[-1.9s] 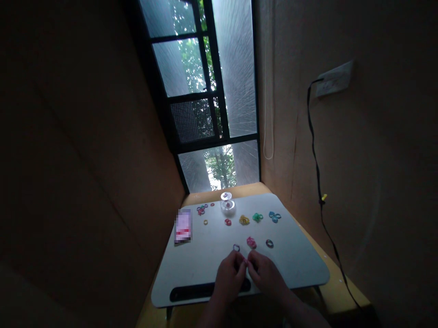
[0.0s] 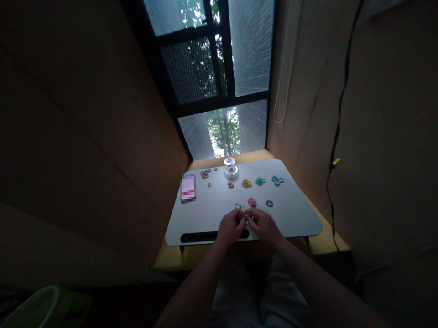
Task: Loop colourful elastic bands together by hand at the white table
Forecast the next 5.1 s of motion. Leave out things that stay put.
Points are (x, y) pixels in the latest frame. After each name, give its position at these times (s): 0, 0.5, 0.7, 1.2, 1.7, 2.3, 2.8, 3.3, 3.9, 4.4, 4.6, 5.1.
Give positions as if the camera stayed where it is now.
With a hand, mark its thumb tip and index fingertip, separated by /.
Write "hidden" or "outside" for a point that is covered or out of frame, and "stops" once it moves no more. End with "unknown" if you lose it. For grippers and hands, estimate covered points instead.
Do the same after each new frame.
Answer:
right hand: (248, 217)/(244, 215) (249, 216)/(250, 220) (249, 216)/(250, 220) (249, 217)/(250, 220) (249, 218)/(249, 221) (248, 218)/(245, 218) (248, 218)/(249, 223) stops

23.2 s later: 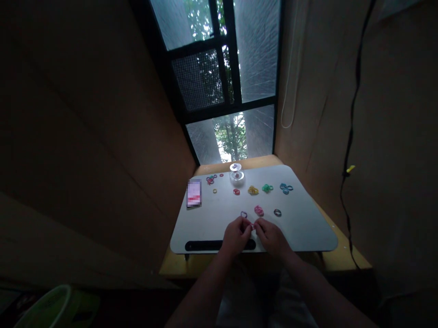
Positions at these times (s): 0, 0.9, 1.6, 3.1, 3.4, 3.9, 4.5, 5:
pink elastic band: (252, 226) (252, 200) (208, 182) stops
yellow elastic band: (215, 191) (215, 191) (215, 191) hidden (251, 226) stops
left hand: (250, 227)/(250, 228) (250, 200)/(251, 200) (208, 190)/(210, 185) (248, 228)/(247, 229) (248, 228)/(247, 229) (251, 228)/(249, 231) stops
right hand: (255, 225)/(257, 233) (257, 227)/(262, 235) (253, 227)/(259, 234) (252, 233)/(254, 234) (253, 230)/(254, 233) stops

